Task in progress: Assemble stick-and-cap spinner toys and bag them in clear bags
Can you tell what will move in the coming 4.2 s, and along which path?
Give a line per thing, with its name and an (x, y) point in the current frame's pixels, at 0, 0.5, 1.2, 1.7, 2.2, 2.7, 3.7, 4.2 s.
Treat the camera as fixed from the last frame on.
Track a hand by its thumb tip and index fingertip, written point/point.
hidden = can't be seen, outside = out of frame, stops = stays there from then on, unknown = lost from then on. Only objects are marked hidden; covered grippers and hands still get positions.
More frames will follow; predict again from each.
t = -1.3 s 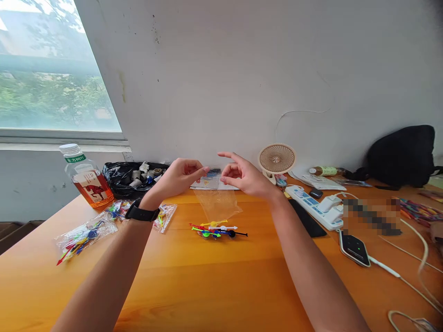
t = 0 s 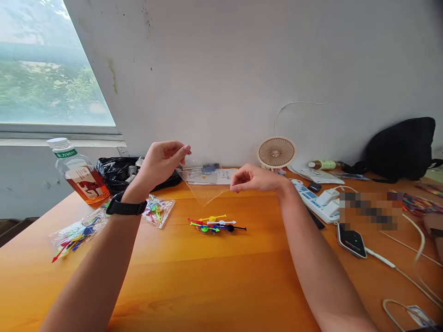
clear plastic bag: (206, 184) (208, 187) (214, 197) (220, 206) (214, 208) (192, 205) (193, 199) (202, 204)
yellow spinner toy: (212, 219) (212, 219) (212, 219) (212, 219) (212, 219) (212, 219) (219, 166) (213, 175)
left hand: (193, 148)/(190, 158) (204, 159)/(200, 168) (210, 170)/(203, 179) (213, 164)/(212, 165) (211, 180)/(207, 185) (199, 184)/(196, 184) (193, 185)/(191, 189) (202, 194)/(201, 200)
right hand: (232, 192)/(234, 192) (230, 174)/(228, 173) (220, 180)/(219, 181) (215, 174)/(223, 178) (212, 176)/(219, 180) (216, 176)/(214, 175) (227, 166)/(228, 167) (227, 168)/(222, 171)

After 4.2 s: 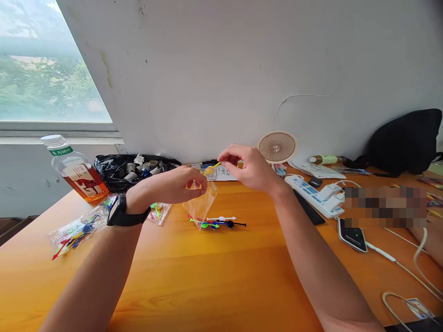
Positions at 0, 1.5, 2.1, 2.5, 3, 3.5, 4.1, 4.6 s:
clear plastic bag: (201, 200) (195, 196) (197, 198) (204, 191) (203, 198) (208, 180) (212, 179) (203, 177)
yellow spinner toy: (210, 171) (193, 205) (199, 206) (204, 199) (206, 207) (208, 188) hidden hidden
white spinner toy: (222, 219) (222, 219) (226, 187) (215, 162) (207, 196) (208, 185) (213, 185) hidden
left hand: (200, 190)/(200, 196) (195, 185)/(195, 189) (192, 179)/(195, 182) (203, 179)/(203, 182) (207, 178)/(205, 182) (203, 160)/(198, 129) (216, 189)/(214, 191) (208, 185)/(206, 179)
right hand: (225, 163)/(220, 166) (231, 209)/(233, 209) (231, 182)/(230, 183) (223, 154)/(220, 156) (210, 171)/(208, 177) (217, 170)/(218, 172) (226, 161)/(226, 155) (195, 223)/(198, 224)

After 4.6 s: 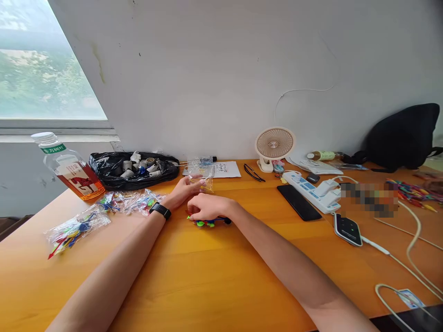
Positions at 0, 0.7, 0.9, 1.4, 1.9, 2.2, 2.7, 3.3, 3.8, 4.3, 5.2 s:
clear plastic bag: (201, 174) (203, 173) (198, 171) (206, 174) (204, 172) (200, 172) (209, 177) (213, 179) (213, 179) (213, 179) (208, 177)
white spinner toy: hidden hidden hidden (207, 189) (202, 184) (200, 181) (206, 186) stops
red spinner toy: (195, 210) (196, 202) (208, 190) (214, 193) (209, 202) (216, 187) (231, 157) (232, 157) (224, 163) (215, 177) (203, 185)
green spinner toy: (200, 223) (198, 218) (201, 197) (213, 206) (212, 217) stops
left hand: (205, 182)/(204, 177) (205, 196)/(207, 179) (209, 194)/(207, 182) (211, 195)/(210, 180) (210, 192)/(207, 178) (206, 185)/(199, 173) (209, 191)/(205, 173) stops
right hand: (192, 221)/(196, 221) (196, 210)/(199, 207) (203, 188)/(206, 186) (216, 187)/(219, 185) (212, 202)/(210, 202) (208, 209)/(209, 205) (228, 151)/(232, 151) (228, 150)/(230, 156) (221, 155)/(223, 155) (219, 167)/(215, 170) (219, 174)/(220, 174)

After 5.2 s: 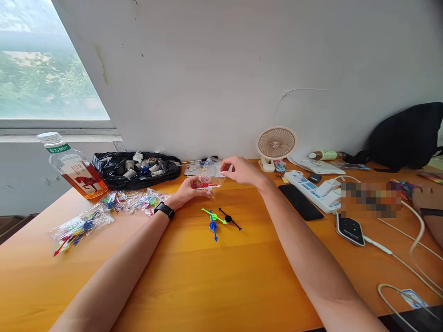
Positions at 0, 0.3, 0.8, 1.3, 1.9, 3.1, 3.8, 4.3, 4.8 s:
white spinner toy: (210, 187) (214, 184) (213, 188) hidden hidden (219, 187) hidden hidden hidden
green spinner toy: (214, 216) (214, 216) (214, 216) (214, 216) (206, 185) (214, 185) (213, 186) (213, 184) (210, 187)
left hand: (211, 194)/(211, 180) (213, 198)/(215, 185) (214, 194)/(214, 186) (212, 190)/(212, 180) (213, 192)/(213, 185) (215, 196)/(216, 186) (214, 197)/(216, 188) (215, 196)/(217, 187) (210, 167)/(209, 168)
right hand: (221, 173)/(222, 174) (218, 167)/(216, 169) (219, 162)/(217, 159) (208, 206)/(209, 206) (206, 176)/(207, 174) (217, 167)/(216, 171) (219, 181)/(213, 181) (219, 171)/(215, 165) (217, 167)/(213, 168)

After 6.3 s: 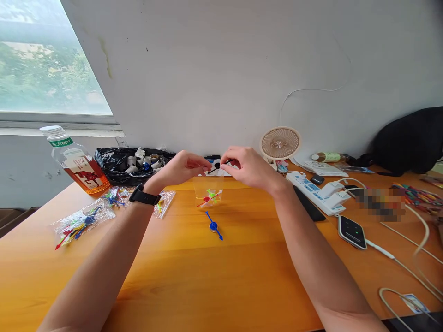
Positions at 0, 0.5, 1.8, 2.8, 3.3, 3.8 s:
black spinner toy: (217, 165) (205, 180) (198, 197) stops
blue spinner toy: (213, 226) (213, 226) hidden (210, 169) (212, 183) (211, 193)
right hand: (223, 165)/(223, 170) (217, 175)/(211, 181) unknown

